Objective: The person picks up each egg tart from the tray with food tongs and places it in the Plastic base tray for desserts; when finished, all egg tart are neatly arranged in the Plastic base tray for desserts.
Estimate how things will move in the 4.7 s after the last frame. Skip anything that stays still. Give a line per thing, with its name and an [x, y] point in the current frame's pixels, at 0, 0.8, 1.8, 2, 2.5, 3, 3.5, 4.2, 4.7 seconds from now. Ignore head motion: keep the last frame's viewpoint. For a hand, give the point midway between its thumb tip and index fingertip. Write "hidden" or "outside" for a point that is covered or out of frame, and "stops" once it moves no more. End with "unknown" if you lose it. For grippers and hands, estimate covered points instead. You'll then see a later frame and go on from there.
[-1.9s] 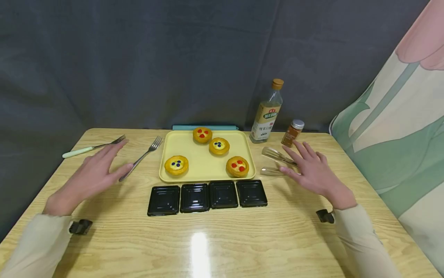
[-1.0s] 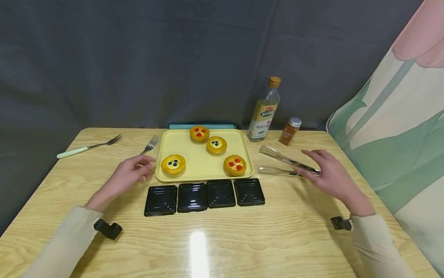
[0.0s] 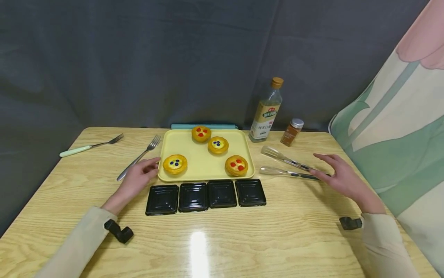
metal food tongs: [289, 165] [288, 164] [282, 161] [278, 161] [271, 166] [264, 168] [263, 168] [270, 170] [280, 183]
egg tart with red berries: [237, 165] [237, 165] [237, 165] [237, 165] [237, 165] [237, 165] [235, 165] [241, 164] [249, 177]
right hand: [318, 163] [306, 168] [298, 168] [295, 168] [287, 171] [279, 173] [279, 173] [287, 176] [298, 189]

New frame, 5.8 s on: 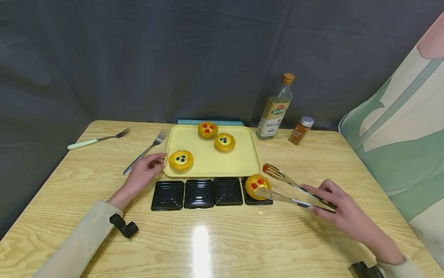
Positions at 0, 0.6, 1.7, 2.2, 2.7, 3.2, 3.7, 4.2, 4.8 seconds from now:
metal food tongs: [296, 192] [281, 166] [254, 147] [248, 146] [247, 146] [247, 146] [248, 147] [252, 154] [256, 167]
egg tart with blueberries: [225, 142] [225, 142] [225, 142] [225, 142] [225, 142] [225, 142] [226, 143] [227, 148] [227, 160]
right hand: [311, 198] [297, 173] [269, 152] [262, 150] [260, 150] [261, 151] [263, 152] [267, 159] [271, 172]

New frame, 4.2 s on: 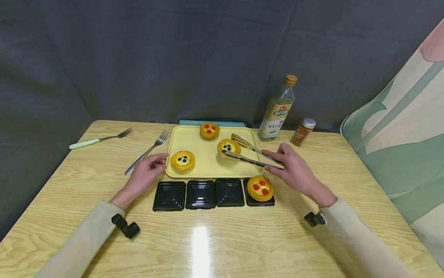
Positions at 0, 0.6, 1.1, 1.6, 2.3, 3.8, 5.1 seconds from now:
metal food tongs: [254, 155] [258, 168] [260, 180] [262, 189] [261, 193] [248, 145] [231, 134]
egg tart with blueberries: [229, 149] [229, 161] [230, 174] [231, 184] [229, 188] stops
right hand: [269, 160] [274, 173] [276, 184] [278, 193] [277, 196] [263, 149] [246, 137]

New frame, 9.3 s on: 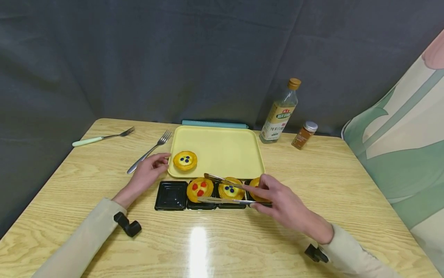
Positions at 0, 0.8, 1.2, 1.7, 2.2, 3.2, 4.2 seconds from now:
metal food tongs: [234, 193] [238, 191] [235, 174] [220, 164] [213, 161] [209, 162] [209, 171]
egg tart with blueberries: [185, 161] [185, 161] [185, 161] [185, 161] [185, 161] [186, 161] [180, 169]
right hand: [252, 195] [254, 195] [251, 179] [237, 168] [227, 164] [224, 165] [225, 175]

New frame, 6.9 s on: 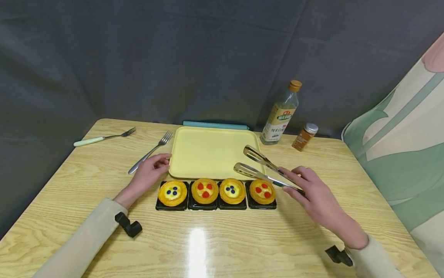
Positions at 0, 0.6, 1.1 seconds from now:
metal food tongs: [270, 171] [289, 163] [293, 164]
right hand: [287, 179] [310, 173] [314, 173]

